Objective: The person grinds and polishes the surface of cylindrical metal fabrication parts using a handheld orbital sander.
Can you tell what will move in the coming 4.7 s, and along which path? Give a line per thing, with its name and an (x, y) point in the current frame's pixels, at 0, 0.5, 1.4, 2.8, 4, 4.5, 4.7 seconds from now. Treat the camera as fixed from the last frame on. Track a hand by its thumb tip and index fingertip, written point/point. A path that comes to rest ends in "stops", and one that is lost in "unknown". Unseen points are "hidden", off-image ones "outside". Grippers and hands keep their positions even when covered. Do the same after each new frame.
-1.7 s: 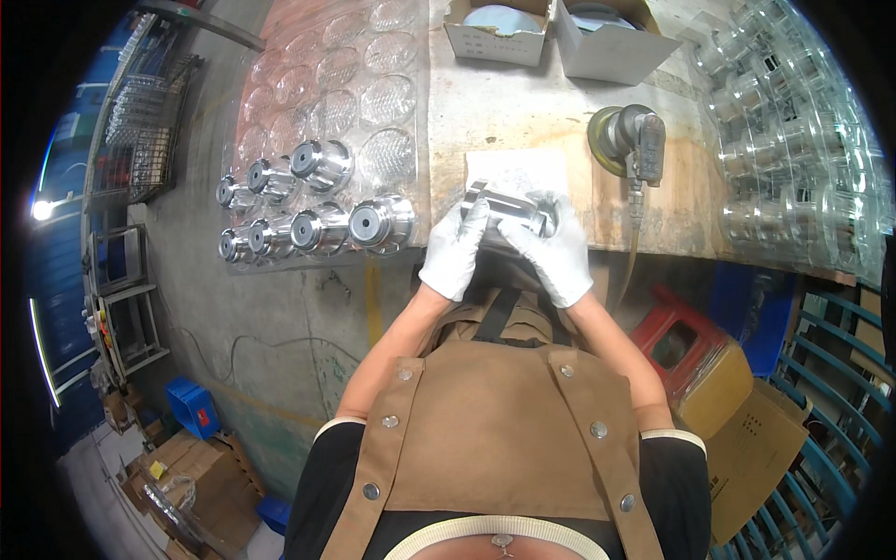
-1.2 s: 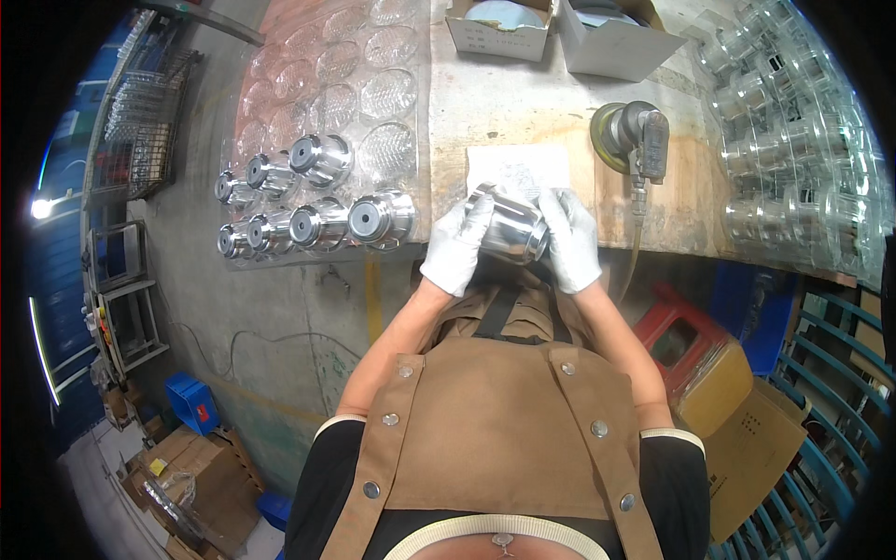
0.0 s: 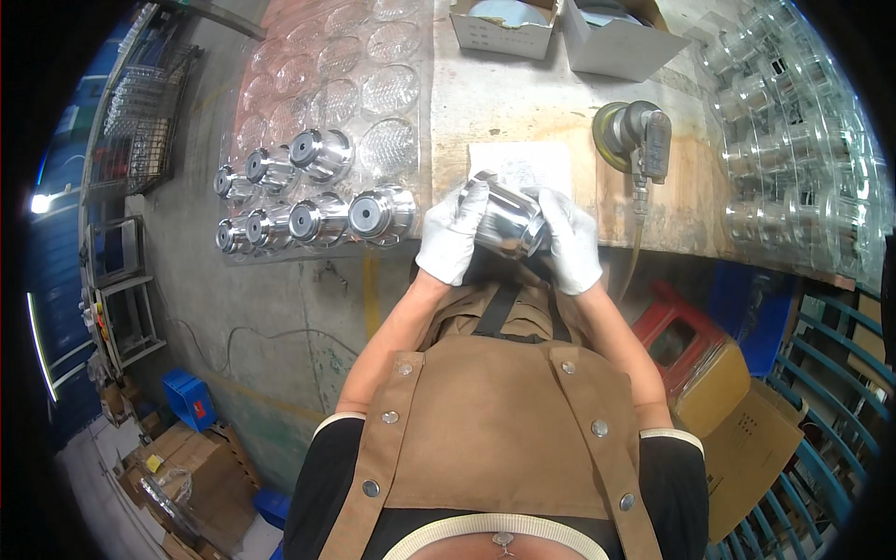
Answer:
shiny cylindrical metal part: (504, 217) (497, 176) (500, 175) (501, 182) (500, 185) (505, 171) (522, 182)
handheld orbital sander: (633, 136) (629, 133) (554, 172) (552, 170) (614, 148) (638, 117) (638, 117)
left hand: (486, 188)/(494, 183) (484, 166)/(484, 154) (502, 151)/(490, 151) (493, 149)/(487, 157) (487, 157)/(486, 153) (477, 188)/(472, 164) (495, 216)/(485, 184)
right hand: (546, 196)/(530, 192) (629, 133)/(656, 93) (561, 188)/(576, 140) (561, 176)/(574, 128) (607, 143)/(642, 106) (598, 149)/(635, 101) (518, 217)/(533, 149)

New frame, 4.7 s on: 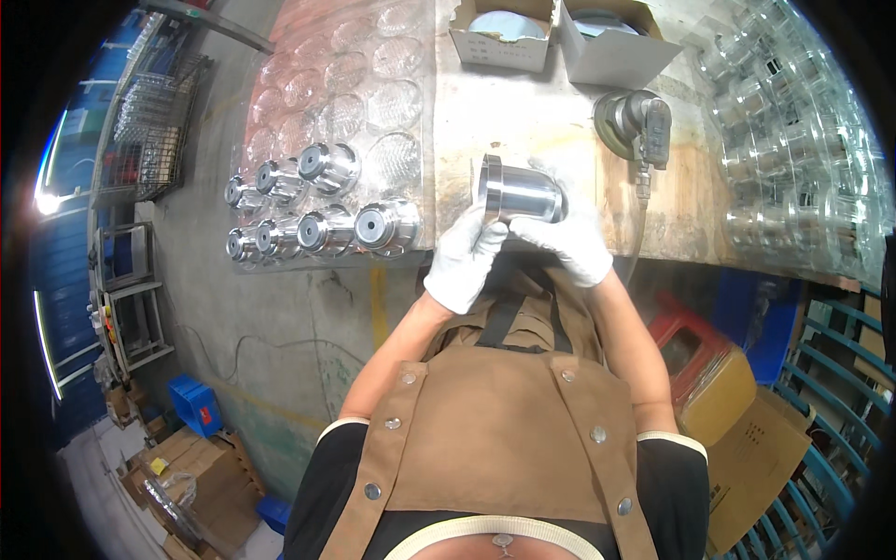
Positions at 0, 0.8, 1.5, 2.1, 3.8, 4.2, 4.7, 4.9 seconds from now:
shiny cylindrical metal part: (521, 193) (521, 218) (521, 221) (524, 222) (526, 225) (526, 226) (521, 214) (519, 210)
handheld orbital sander: (633, 125) (633, 125) (633, 125) (633, 125) (538, 167) (540, 168) (556, 166) (574, 166)
left hand: (495, 227)/(485, 196) (484, 219)/(487, 221) (485, 224)/(489, 220) (486, 226)/(493, 225) (496, 180)/(502, 181) (499, 182)/(502, 175) (490, 196)/(489, 173) (483, 195)/(486, 174)
right hand: (516, 227)/(531, 161) (503, 256)/(538, 190) (501, 252)/(537, 195) (503, 255)/(542, 200) (559, 184)/(554, 128) (556, 183)/(555, 126) (563, 170)/(572, 126) (573, 163)/(597, 122)

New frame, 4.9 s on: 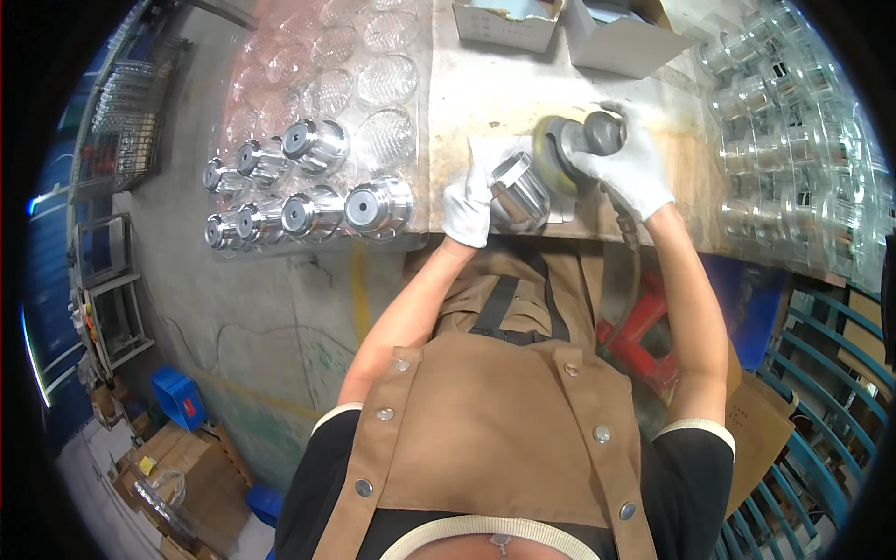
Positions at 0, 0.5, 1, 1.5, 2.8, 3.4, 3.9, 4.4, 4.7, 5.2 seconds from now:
shiny cylindrical metal part: (517, 192) (509, 183) (507, 184) (509, 189) (510, 196) (379, 132) (386, 132) (376, 135) stops
handheld orbital sander: (577, 150) (641, 122) (609, 104) stops
left hand: (479, 176)/(482, 154) (452, 153)/(476, 172) (457, 178)/(466, 174) (475, 196)/(467, 183) (488, 189)/(475, 159) (391, 135)/(365, 98) (426, 123)/(392, 85) (460, 152)/(438, 122) (494, 138)/(480, 105) (497, 172)/(518, 174)
right hand: (577, 147)/(601, 106) (633, 118)/(666, 84) (501, 227)/(518, 151) (502, 232)/(524, 157) (557, 189)/(539, 187) (592, 190)/(590, 159) unknown

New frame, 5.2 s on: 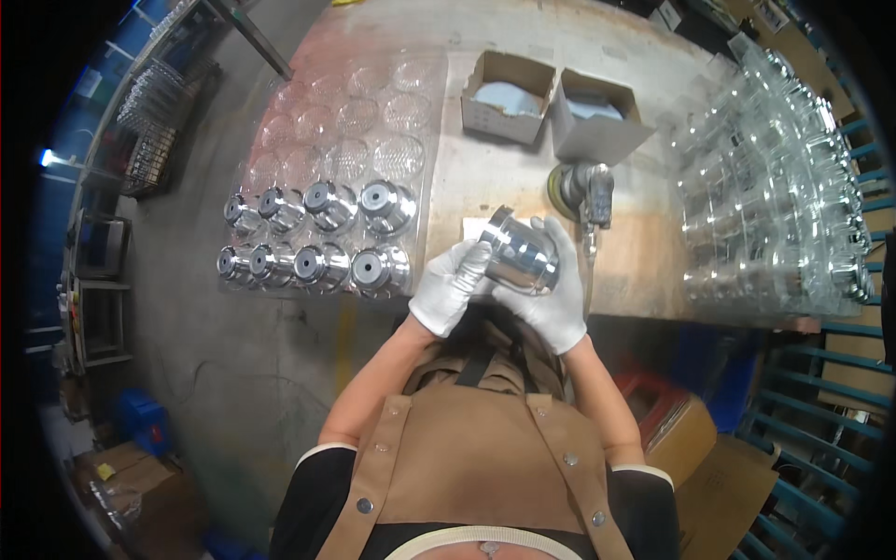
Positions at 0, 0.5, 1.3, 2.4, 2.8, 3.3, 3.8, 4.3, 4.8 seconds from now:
handheld orbital sander: (581, 190) (581, 190) (581, 190) (575, 188) (552, 243) (540, 225) (545, 223) (536, 243) (561, 225)
shiny cylindrical metal part: (519, 249) (511, 271) (503, 274) (500, 239) (504, 238) (498, 238) (504, 236) (495, 239) (495, 244)
left hand: (483, 247)/(500, 250) (483, 274)/(488, 271) (476, 264)/(480, 261) (487, 225)/(484, 220) (495, 211)/(489, 213) (483, 215)/(479, 206) (493, 210)/(489, 205) (480, 220)/(481, 209) (473, 225)/(475, 224)
right hand: (499, 287)/(545, 223) (494, 303)/(525, 250) (489, 292)/(510, 260) (568, 182)/(598, 156) (559, 255)/(570, 216) (548, 227)/(555, 189) (547, 230)/(557, 197) (541, 246)/(552, 211) (563, 230)/(579, 187)

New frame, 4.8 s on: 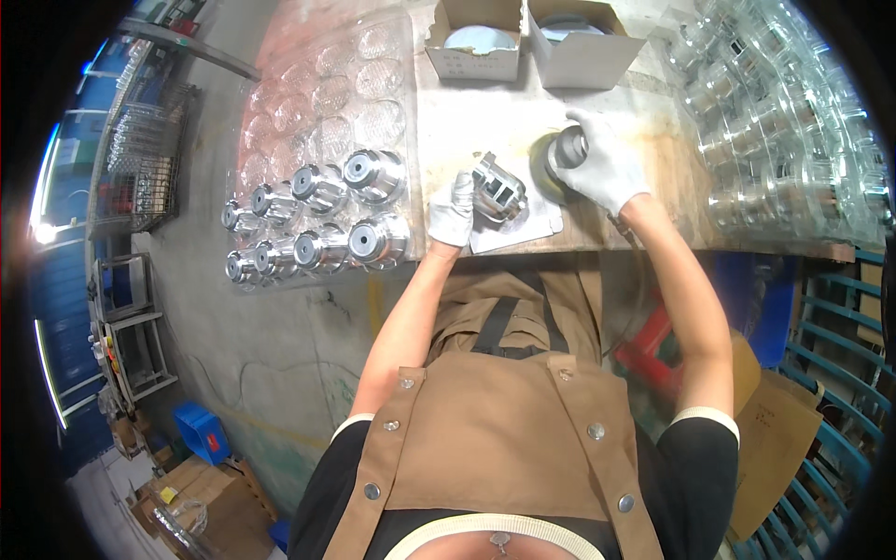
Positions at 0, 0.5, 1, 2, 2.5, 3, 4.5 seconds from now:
handheld orbital sander: (563, 160) (612, 144) (602, 142) stops
shiny cylindrical metal part: (496, 190) (493, 188) (496, 198) (498, 220) (501, 213) (498, 222) (489, 230)
left hand: (467, 175)/(472, 174) (452, 180)/(456, 173) (477, 227)/(474, 219) (472, 224)/(471, 213) (478, 226)/(478, 216) (474, 222)/(472, 220) (453, 219)/(470, 209)
right hand: (566, 163)/(574, 115) (603, 138)/(629, 94) (521, 194)/(514, 178) (498, 260)/(512, 188) (498, 252)/(511, 193) (494, 250)/(503, 200) (530, 203)/(513, 199)

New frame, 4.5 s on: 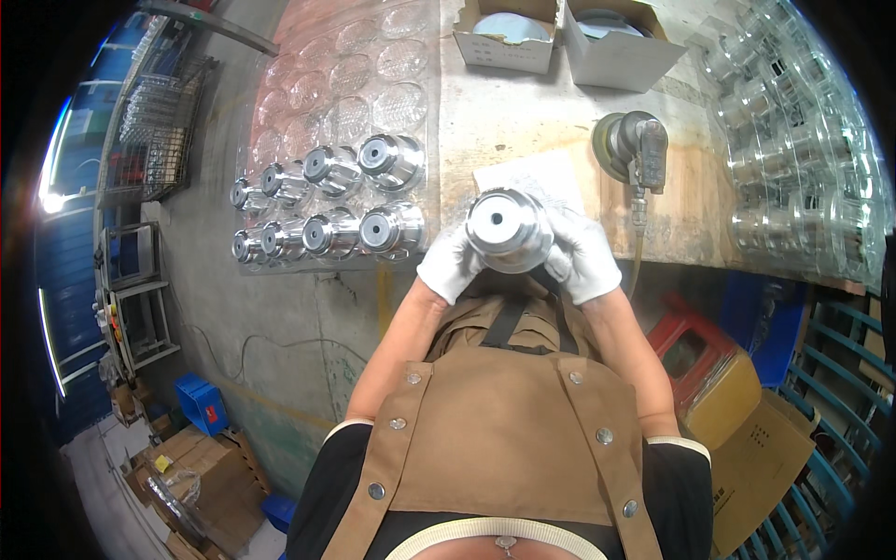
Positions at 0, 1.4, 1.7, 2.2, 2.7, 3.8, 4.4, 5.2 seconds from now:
handheld orbital sander: (631, 147) (631, 147) (631, 147) (631, 147) (631, 147) (631, 147) (631, 147) (587, 193)
shiny cylindrical metal part: (507, 228) (399, 98) (391, 98) stops
shiny cylindrical metal part: hidden hidden hidden hidden (536, 202) (532, 227) (528, 227) (519, 185)
left hand: (471, 213)/(488, 204) (417, 96)/(387, 55) (497, 154)/(485, 117) (533, 176)/(529, 149) (492, 181)/(516, 180) (492, 212)/(503, 208) (496, 210)/(502, 202) (506, 167)/(501, 161)

